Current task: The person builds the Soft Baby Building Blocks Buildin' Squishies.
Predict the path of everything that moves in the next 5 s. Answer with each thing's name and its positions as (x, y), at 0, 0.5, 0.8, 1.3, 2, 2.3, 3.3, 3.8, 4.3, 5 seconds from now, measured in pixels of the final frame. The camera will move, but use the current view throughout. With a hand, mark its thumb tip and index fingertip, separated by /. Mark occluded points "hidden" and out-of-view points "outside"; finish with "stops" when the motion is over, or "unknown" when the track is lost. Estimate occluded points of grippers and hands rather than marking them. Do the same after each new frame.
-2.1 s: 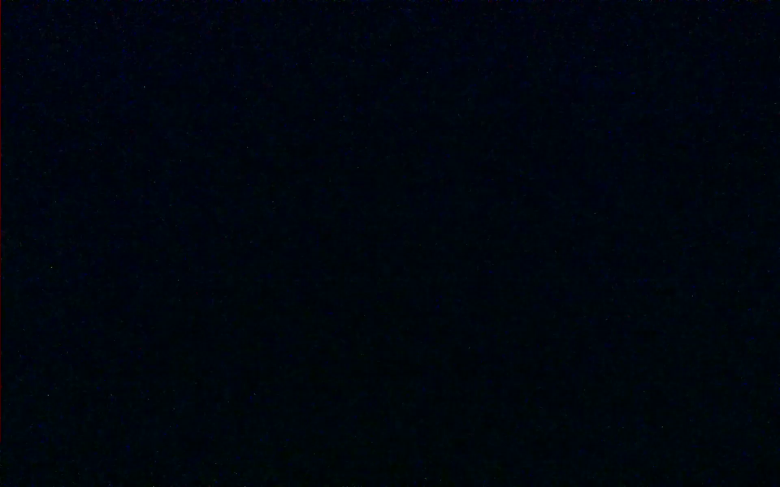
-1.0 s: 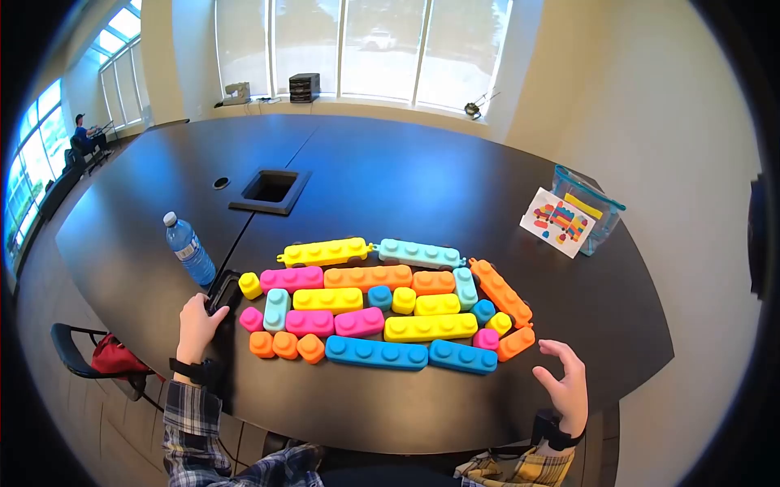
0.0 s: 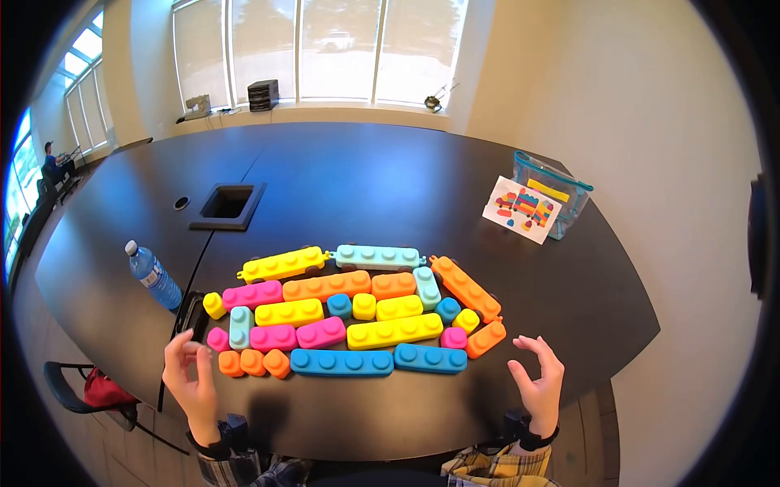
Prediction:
yellow wheeled base block: (283, 264) (283, 264) (304, 264) (389, 375) (393, 399) (397, 396) (405, 391) (400, 392) (400, 392) (407, 394)
pink one-stud block: (218, 338) (218, 338) (218, 338) (218, 338) (218, 338) (218, 338) (218, 338) (218, 338) (242, 355) (371, 396)
left hand: (205, 344)/(190, 325) (278, 270)/(280, 248) (285, 277)/(287, 255) (363, 394)/(373, 357) (369, 416)/(373, 387) (373, 413)/(376, 388) (378, 410)/(383, 381) (357, 404)/(359, 378) (243, 362)/(235, 350) (369, 403)/(375, 384)
right hand: (507, 360)/(521, 337) (494, 362)/(503, 340) (502, 371)/(510, 351) (472, 380)/(479, 352) (442, 402)/(437, 387) (443, 399)/(437, 385) (448, 396)/(443, 382) stops

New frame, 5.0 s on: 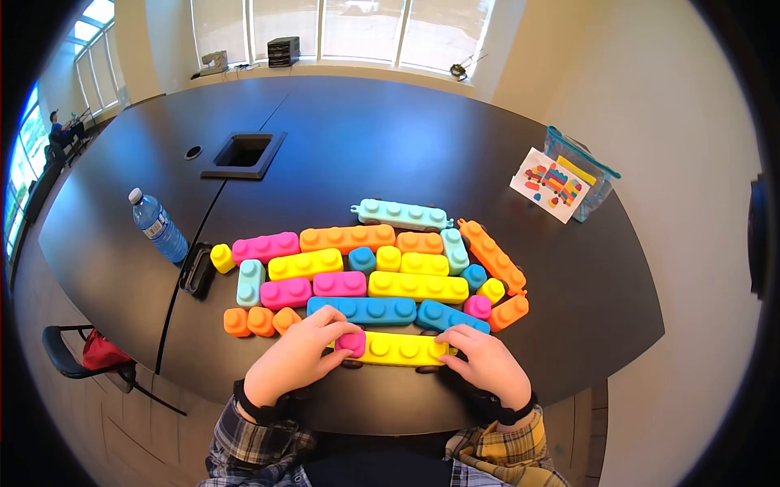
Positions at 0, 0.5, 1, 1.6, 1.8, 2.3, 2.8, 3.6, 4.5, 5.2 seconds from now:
yellow wheeled base block: (394, 349) (395, 350) (395, 351) (396, 351) (397, 351) (405, 360) (399, 366) (396, 366) (401, 362) (391, 366)
pink three-stud block: (264, 246) (264, 246) (270, 247) (271, 245) (278, 234) (424, 337) (424, 351) (414, 349) (420, 346) (413, 349)
left hand: (347, 352)/(356, 330) (328, 333)/(331, 308) (242, 251)/(241, 237) (241, 247)/(237, 236) (244, 244)/(241, 229) (372, 342)/(374, 318) (356, 358)/(360, 332) (357, 356)/(361, 334) (359, 353)/(361, 330) (226, 271)/(221, 241)

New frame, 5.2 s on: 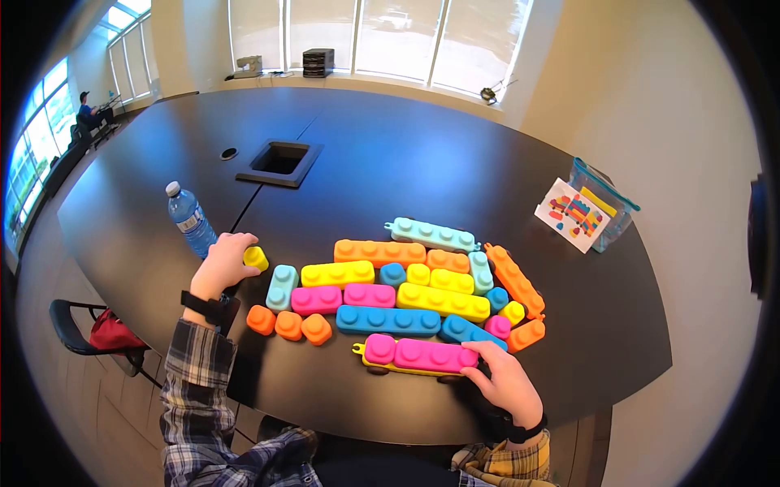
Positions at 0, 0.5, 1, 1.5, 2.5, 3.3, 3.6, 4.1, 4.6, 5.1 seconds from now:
yellow wheeled base block: (412, 371) (414, 371) (425, 371) (430, 371) (409, 370) (432, 370) (432, 370) (429, 369) stops
yellow one-stud block: (255, 258) (292, 257) (410, 347) (410, 350) (399, 349) (408, 348) (408, 348) (404, 346) stops
light blue two-stud block: (282, 287) (282, 287) (282, 287) (282, 287) (285, 284) (426, 314) (451, 320) (450, 348) stops
left hand: (254, 268)/(252, 239) (288, 273)/(296, 241) (402, 362)/(420, 326) (403, 364)/(421, 332) (286, 297)/(272, 280) (397, 321)/(414, 297) (419, 344)/(434, 302) (397, 363)/(399, 327) (390, 354)/(396, 320) (394, 355)/(394, 322)
right hand: (461, 368)/(466, 343) (461, 368)/(464, 343) (460, 369)/(463, 343) (456, 369)/(460, 342) (452, 368)/(453, 341) (449, 351)/(460, 300) (459, 343)/(464, 307) (461, 360)/(460, 331) (452, 360)/(453, 333) (453, 361)/(454, 332)

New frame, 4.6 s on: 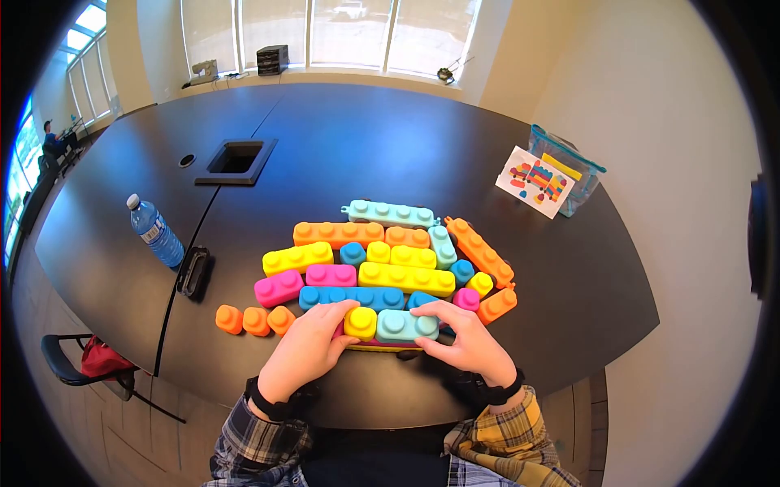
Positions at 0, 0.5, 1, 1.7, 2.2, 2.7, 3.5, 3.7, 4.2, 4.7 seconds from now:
yellow wheeled base block: (384, 349) (384, 350) (388, 348) (366, 348) (384, 350) (396, 351) (366, 351) (365, 352) (389, 353) (381, 352)
pink one-stud block: (342, 334) (343, 333) (344, 332) (331, 329) (325, 326) (319, 323) (324, 330) (324, 330) hidden hidden
light blue two-stud block: (407, 325) (409, 326) (412, 326) (408, 327) (408, 328) (418, 329) (414, 330) (414, 332) (419, 329) (406, 342)
orange one-stud block: (229, 319) (229, 319) (229, 319) (228, 319) (364, 313) (392, 322) stops
orange one-stud block: (256, 320) (256, 320) (256, 320) (256, 320) (256, 320) (256, 320) (255, 326) (274, 302) (403, 311) (426, 322)
left hand: (353, 338)/(354, 302) (357, 338)/(352, 304) (359, 340)/(354, 303) (230, 333)/(226, 301) (371, 335)/(369, 289) (397, 342)/(398, 303) (260, 335)/(254, 309) (284, 319)/(275, 283) (402, 341)/(404, 286) (350, 347)/(356, 309)
right hand: (417, 337)/(414, 310) (418, 339)/(415, 309) (422, 340)/(423, 306) (419, 341)/(419, 306) (415, 342)/(415, 308) (414, 345)/(413, 308) (412, 345)/(411, 309) (414, 346)/(413, 307) (411, 335)/(408, 282) (433, 339)/(429, 304)

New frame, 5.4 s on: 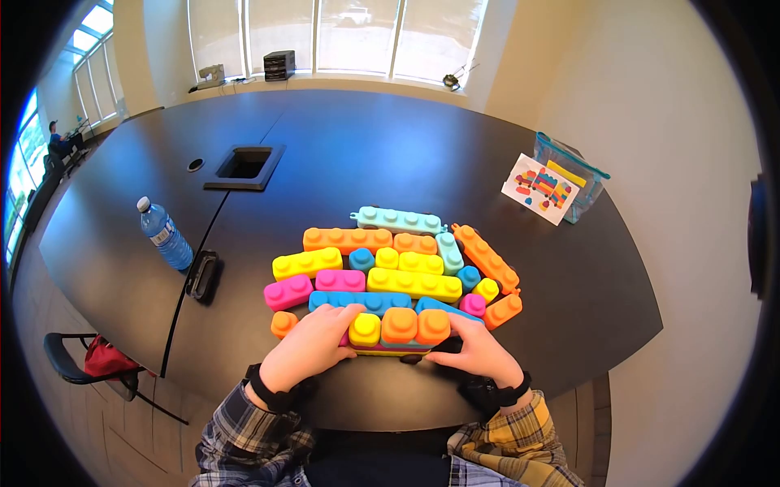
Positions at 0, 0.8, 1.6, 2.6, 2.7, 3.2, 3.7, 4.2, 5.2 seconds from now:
yellow wheeled base block: (388, 353) (352, 259) (304, 232) (314, 238) stops
pink three-stud block: (395, 348) (347, 252) (305, 222) (315, 230) (316, 231) stops
yellow one-stud block: (364, 329) (306, 234) (283, 214) (287, 223) stops
light blue two-stud block: (412, 345) (368, 245) (319, 214) (324, 222) stops
orange one-stud block: (399, 325) (344, 219) (304, 198) stops
orange one-stud block: (433, 326) (391, 214) (328, 191) (333, 199) stops
light blue wheeled base block: (399, 220) (399, 220) (399, 220) (385, 217) (388, 213) (413, 237) (381, 352) (402, 354) (395, 354)
left hand: (355, 351)/(362, 308) (313, 263)/(303, 221) (286, 239)/(274, 213) (287, 247)/(279, 219) (286, 248)/(279, 219) (286, 248)/(278, 221) (330, 327)/(334, 295) (358, 372)/(368, 350) (308, 250)/(304, 244)
right hand: (428, 351)/(429, 315) (391, 246)/(386, 211) (334, 221)/(325, 199) (414, 233)/(410, 216) (416, 231)/(412, 213) (444, 268)/(442, 236) (412, 370)/(406, 339) (429, 363)/(429, 342) (437, 361)/(437, 346)

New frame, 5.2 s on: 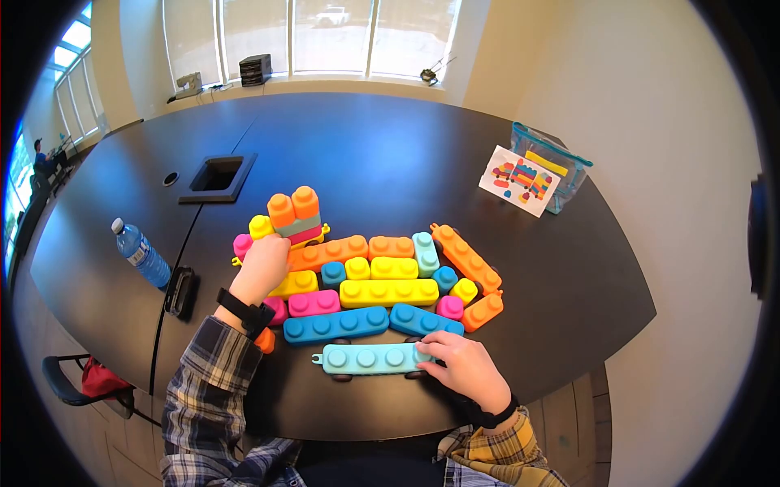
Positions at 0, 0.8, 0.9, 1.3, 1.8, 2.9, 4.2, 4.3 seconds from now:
orange four-stud block: (327, 253) (383, 337) (382, 349) (377, 354) (373, 355) (369, 352) (376, 353) (375, 354)
dark blue one-stud block: (334, 274) (334, 274) (334, 274) (334, 274) (334, 274) (336, 271) (322, 353) (322, 353)
left hand: (287, 258)/(282, 252) (329, 345)/(331, 323) (330, 355)/(333, 334) (333, 360)/(332, 341) (327, 362)/(325, 344) (329, 274)/(325, 259) (323, 364)/(329, 338) (327, 369)/(330, 339)
right hand: (420, 362)/(419, 347) (422, 351)/(428, 313) (420, 360)/(425, 325) (414, 367)/(418, 334) stops

